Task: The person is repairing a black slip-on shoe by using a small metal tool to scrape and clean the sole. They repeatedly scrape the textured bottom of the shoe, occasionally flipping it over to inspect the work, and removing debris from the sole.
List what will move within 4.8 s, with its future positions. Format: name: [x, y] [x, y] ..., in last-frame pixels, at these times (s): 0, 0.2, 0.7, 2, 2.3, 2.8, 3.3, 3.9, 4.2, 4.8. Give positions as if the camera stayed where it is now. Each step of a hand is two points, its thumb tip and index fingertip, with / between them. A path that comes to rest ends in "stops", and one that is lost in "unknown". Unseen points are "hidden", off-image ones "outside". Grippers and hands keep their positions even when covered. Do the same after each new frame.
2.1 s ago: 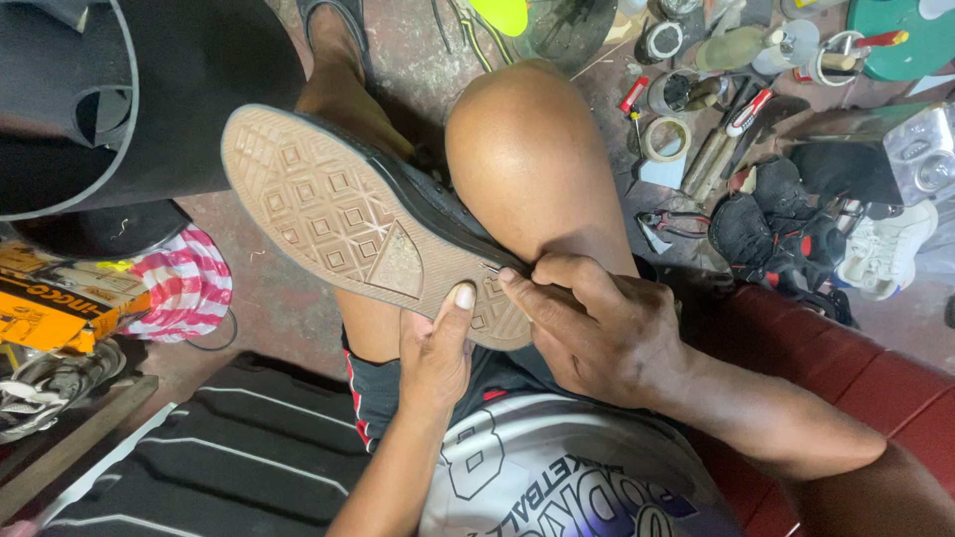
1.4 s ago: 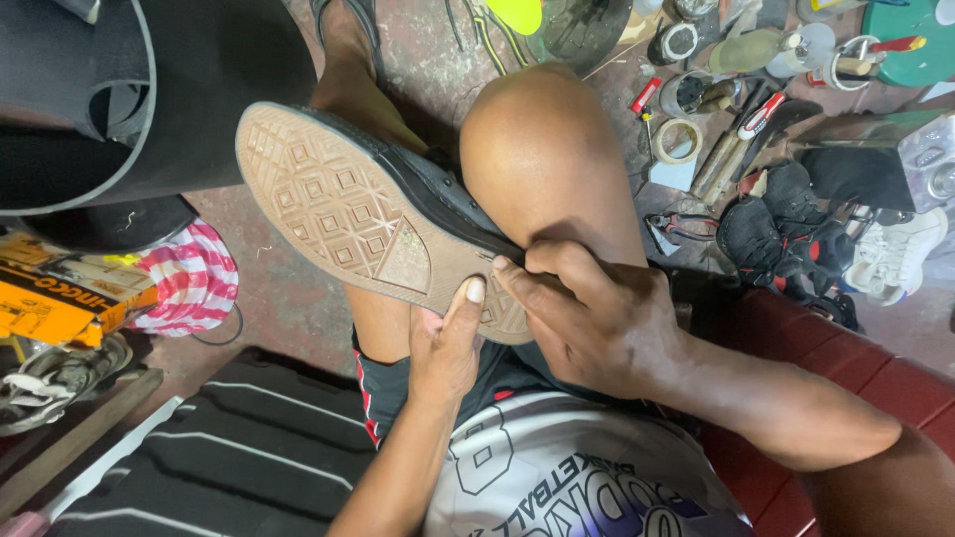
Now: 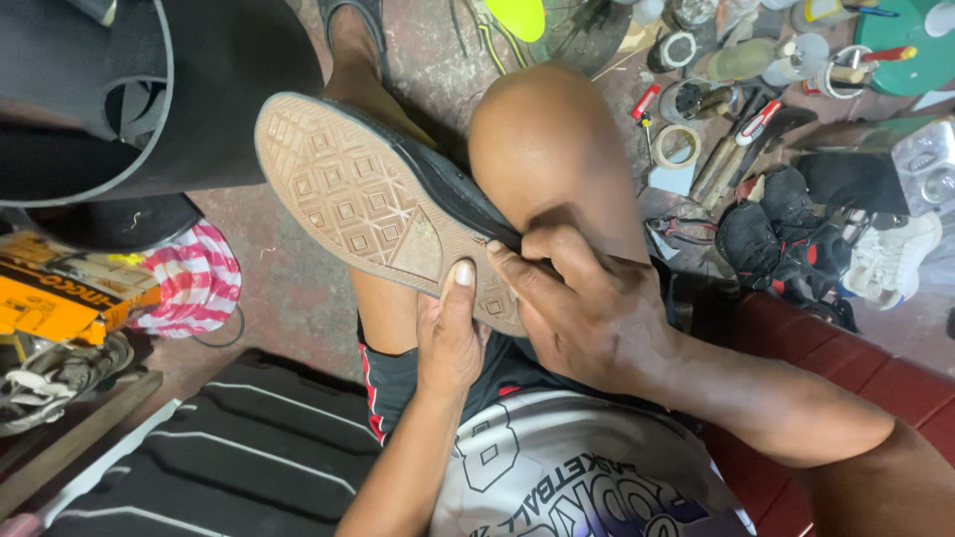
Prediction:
black shoe with tan sole: [401, 216] [387, 242] [404, 233] [406, 235] [423, 277] [423, 278] [417, 282] [425, 276] [459, 312] [536, 360]
small metal tool with wooden handle: [513, 255] [524, 278] [521, 269] [522, 266] [529, 289] [573, 287] [576, 298] [560, 317] [613, 277] [547, 215]
left hand: [463, 268]/[481, 245] [475, 295]/[492, 282] [474, 283]/[491, 267] [392, 263]/[381, 236] [433, 306]/[443, 306] [434, 312]/[438, 308] [427, 325]/[393, 337] [427, 287]/[420, 289] [347, 264]/[346, 261] [526, 335]/[516, 314]
right hand: [526, 289]/[500, 251] [546, 313]/[512, 275] [530, 294]/[502, 262] [531, 299]/[511, 266] [541, 321]/[511, 286] [577, 293]/[553, 257] [567, 305]/[555, 264] [521, 356]/[553, 293] [572, 332]/[582, 269] [568, 288]/[518, 250]

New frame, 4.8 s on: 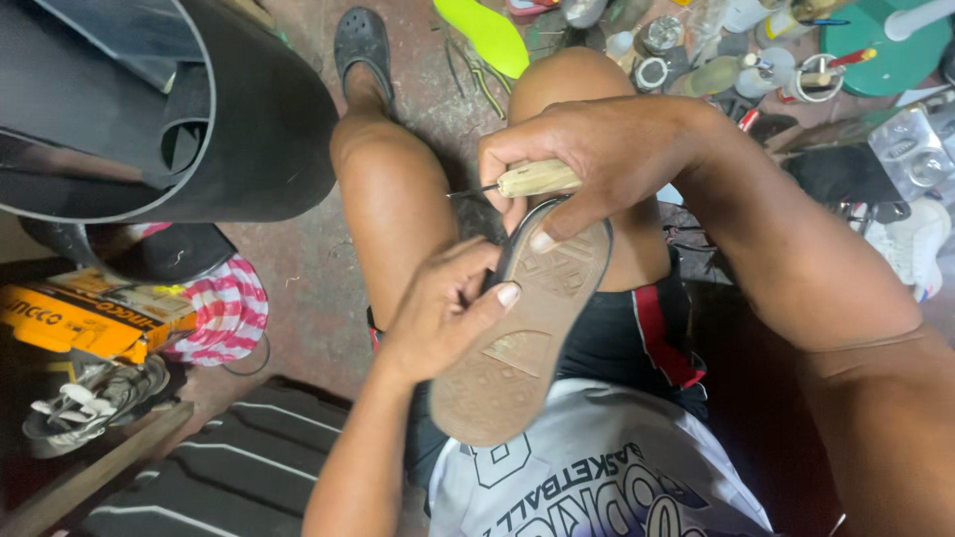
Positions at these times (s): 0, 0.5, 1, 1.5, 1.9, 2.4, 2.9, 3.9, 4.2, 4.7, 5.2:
black shoe with tan sole: [525, 316] [455, 212] [497, 210] [487, 239] [476, 253] [472, 254] [475, 252] [476, 254] [466, 256] [462, 250] [421, 261]
small metal tool with wooden handle: [525, 180] [580, 212] [640, 194] [648, 157] [549, 308] [547, 313] [546, 308] [557, 309] [559, 309] [581, 290] [554, 306]
left hand: [516, 296]/[507, 282] [405, 201]/[423, 202] [370, 198]/[326, 113] [445, 288]/[361, 182] [435, 301]/[343, 213] [447, 297]/[335, 215] [457, 292]/[335, 218] [456, 297]/[315, 221] [433, 315]/[336, 292] [415, 309]/[446, 296] [421, 304]/[437, 320]
right hand: [548, 244]/[503, 215] [535, 274]/[551, 198] [602, 256]/[614, 200] [597, 217]/[640, 139] [553, 322]/[543, 289] [551, 341]/[531, 308] [551, 333]/[528, 306] [552, 321]/[538, 284] [524, 333]/[534, 264] [542, 316]/[551, 240] [523, 334]/[536, 262]

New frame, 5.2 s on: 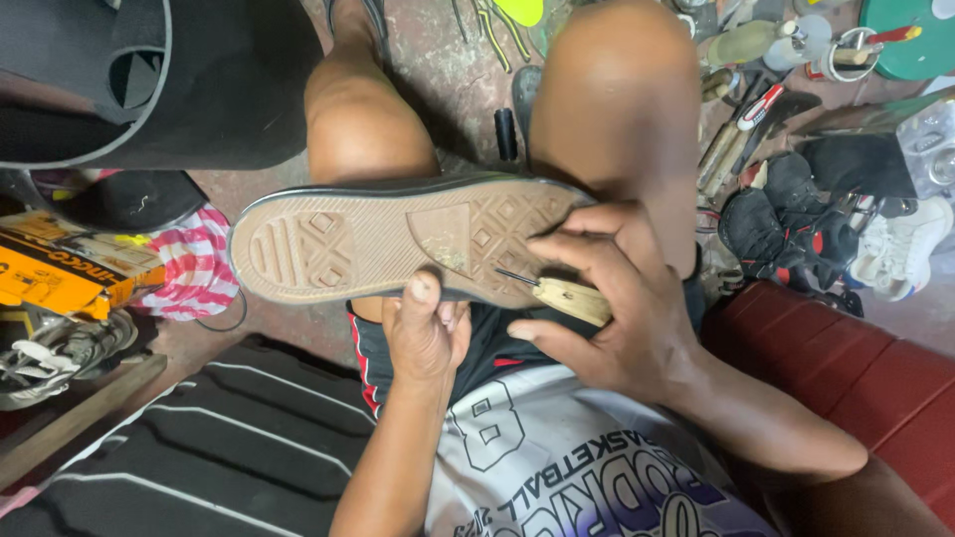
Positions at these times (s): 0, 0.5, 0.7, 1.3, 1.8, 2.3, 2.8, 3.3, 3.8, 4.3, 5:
black shoe with tan sole: [418, 236] [422, 230] [419, 238] [422, 235] [429, 225] [434, 226] [438, 225] [443, 228] stops
small metal tool with wooden handle: [564, 297] [535, 302] [529, 308] [522, 306] [523, 294] [521, 291] [515, 286] [509, 283] [503, 284] [500, 273] [488, 275]
left hand: [415, 283]/[430, 299] [396, 277]/[427, 281] [358, 288]/[429, 245] [347, 295]/[424, 232] [361, 280]/[436, 259] [373, 279]/[443, 261] [383, 279]/[449, 263] [396, 278]/[447, 259] [403, 278]/[418, 249] [438, 272]/[411, 250] [455, 276]/[384, 262]
right hand: [528, 325]/[548, 248] [540, 330]/[529, 296] [535, 339]/[520, 300] [527, 338]/[506, 302] [524, 325]/[500, 289] [522, 321]/[498, 284] [516, 317]/[491, 277] [508, 312]/[483, 272] [516, 320]/[482, 278] [506, 305]/[477, 266] [508, 309]/[468, 273]

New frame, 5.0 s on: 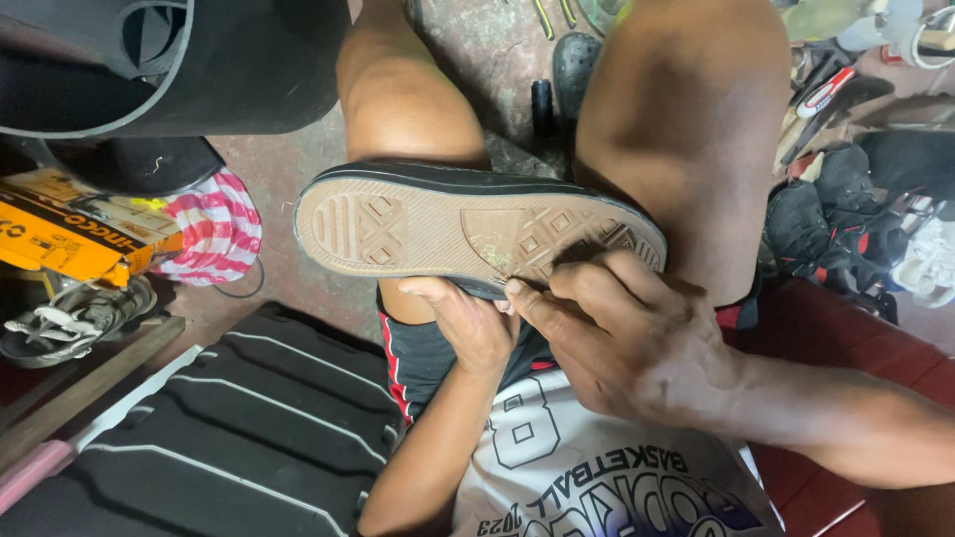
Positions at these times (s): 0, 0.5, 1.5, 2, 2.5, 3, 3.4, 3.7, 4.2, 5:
black shoe with tan sole: [476, 227] [478, 225] [481, 220] [483, 220] [475, 212] [460, 231] [469, 209] [459, 203] [471, 208] [473, 153]
small metal tool with wooden handle: [537, 291] [529, 283] [511, 278] [499, 278] [496, 273] [658, 246] [556, 295] [479, 282] [533, 230] [627, 277]
left hand: [486, 272]/[413, 254] [504, 272]/[405, 267] [497, 268]/[411, 266] [467, 270]/[441, 234] [456, 271]/[462, 245] [453, 275]/[469, 244] [396, 295]/[457, 219] [419, 284]/[474, 231] [523, 266]/[505, 229] [452, 182]/[493, 149]
right hand: [554, 327]/[516, 289] [544, 317]/[508, 277] [536, 316]/[490, 275] [528, 314]/[479, 277] [524, 290]/[485, 268] [656, 260]/[636, 207] [537, 299]/[538, 265] [510, 291]/[469, 256] [536, 249]/[502, 208] [622, 294]/[623, 253]

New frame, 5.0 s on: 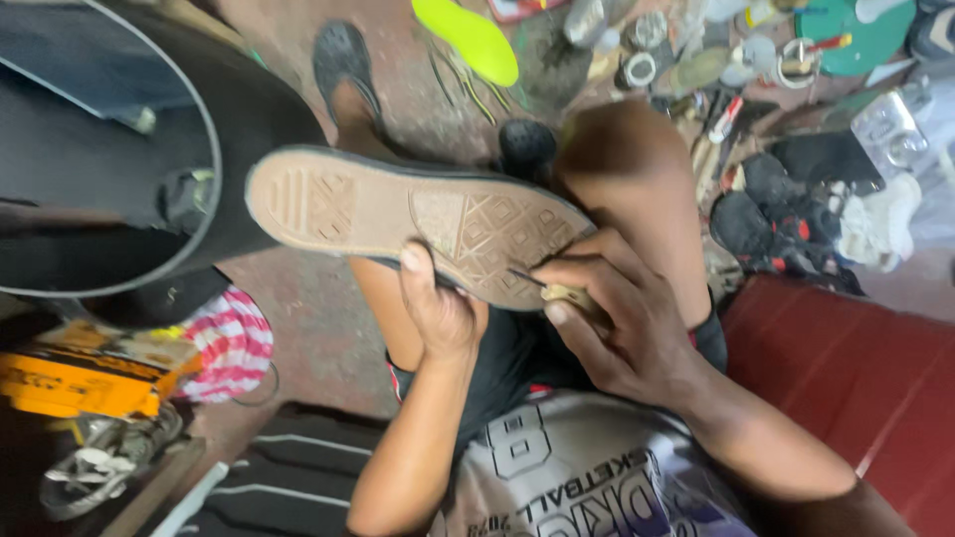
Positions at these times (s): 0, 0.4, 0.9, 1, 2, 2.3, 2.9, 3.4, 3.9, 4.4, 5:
black shoe with tan sole: [422, 224] [402, 249] [493, 266] [518, 276] [448, 348] [442, 351] [434, 348] [440, 339] [432, 340] [432, 339] [448, 349]
small metal tool with wooden handle: [564, 295] [639, 201] [672, 70] [670, 61] [505, 319] [501, 346] [486, 338] [478, 321] [470, 320] [469, 320] [506, 329]
left hand: [409, 251]/[440, 217] [377, 285]/[393, 207] [458, 348]/[430, 308] [407, 361]/[389, 335] [372, 358]/[370, 319] [379, 357]/[358, 325] [376, 353]/[316, 329] [432, 338]/[322, 321] [428, 340]/[320, 324] [428, 339]/[319, 321] [437, 346]/[336, 320]
right hand: [564, 310]/[555, 277] [607, 220]/[627, 182] [629, 128]/[632, 78] [627, 122]/[620, 72] [496, 324]/[476, 297] [494, 353]/[477, 321] [496, 354]/[470, 320] [497, 351]/[466, 313] [490, 344]/[459, 313] [485, 341]/[454, 313] [503, 330]/[481, 300]

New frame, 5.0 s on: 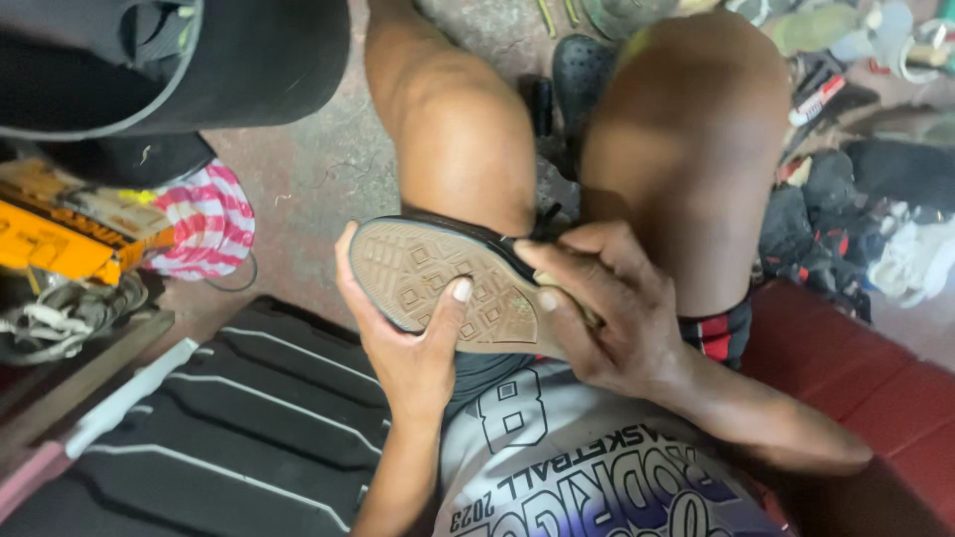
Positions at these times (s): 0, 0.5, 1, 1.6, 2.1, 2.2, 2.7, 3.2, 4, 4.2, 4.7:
black shoe with tan sole: [475, 291] [469, 281] [466, 276] [460, 274] [459, 272] [458, 272] [458, 271] [471, 269] [470, 264] [469, 262] [479, 276]
small metal tool with wooden handle: [554, 285] [531, 276] [524, 265] [513, 261] [509, 256] [508, 256] [503, 252] [529, 256] [520, 247] [519, 245] [539, 259]
left hand: [463, 285]/[350, 230] [455, 274]/[339, 222] [462, 273]/[342, 221] [460, 275]/[339, 225] [459, 274]/[340, 225] [458, 274]/[339, 224] [457, 273]/[338, 225] [482, 276]/[346, 209] [478, 267]/[347, 204] stops
right hand: [549, 285]/[533, 245] [543, 301]/[524, 259] [529, 301]/[513, 255] [526, 290]/[500, 249] [523, 290]/[495, 247] [525, 291]/[494, 247] [523, 289]/[486, 243] [542, 283]/[519, 245] [530, 268]/[504, 234] [528, 267]/[503, 231] [543, 264]/[515, 239]

